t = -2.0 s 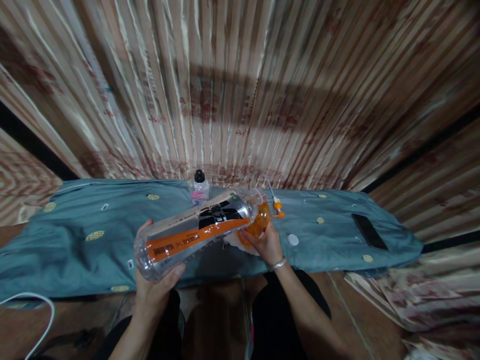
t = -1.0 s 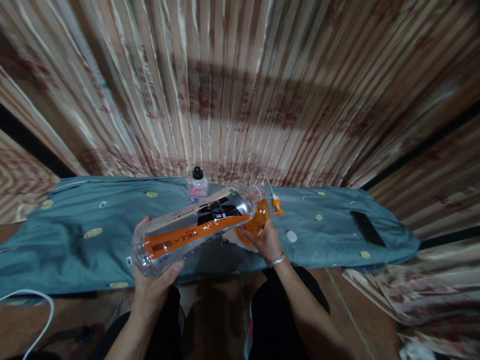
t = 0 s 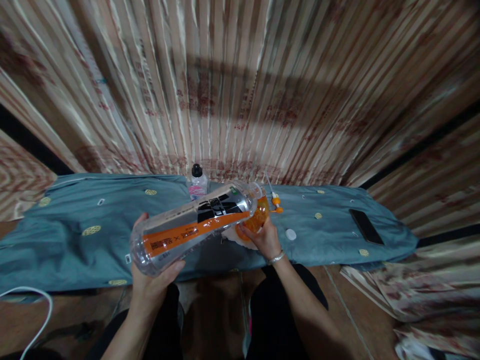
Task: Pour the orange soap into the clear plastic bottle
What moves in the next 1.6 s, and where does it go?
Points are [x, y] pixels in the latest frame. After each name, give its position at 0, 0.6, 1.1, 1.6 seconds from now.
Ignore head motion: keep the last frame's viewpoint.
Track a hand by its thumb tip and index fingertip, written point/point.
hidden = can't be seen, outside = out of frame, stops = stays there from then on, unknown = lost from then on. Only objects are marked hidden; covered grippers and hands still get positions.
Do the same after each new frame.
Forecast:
left hand: [182, 259]/[144, 216] [190, 257]/[143, 216] [192, 252]/[143, 214] [192, 253]/[143, 214]

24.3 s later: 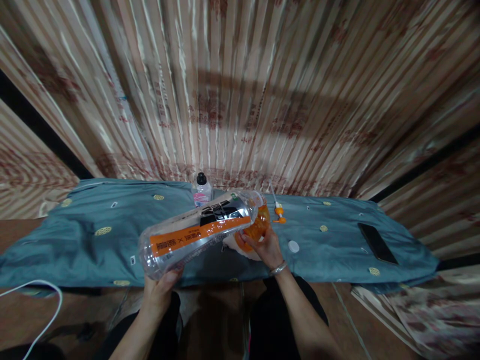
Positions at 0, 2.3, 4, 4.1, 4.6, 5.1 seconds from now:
left hand: [176, 262]/[167, 258] [178, 263]/[166, 257] [183, 266]/[179, 263] [183, 266]/[179, 264] [181, 265]/[188, 255] [181, 270]/[181, 246]

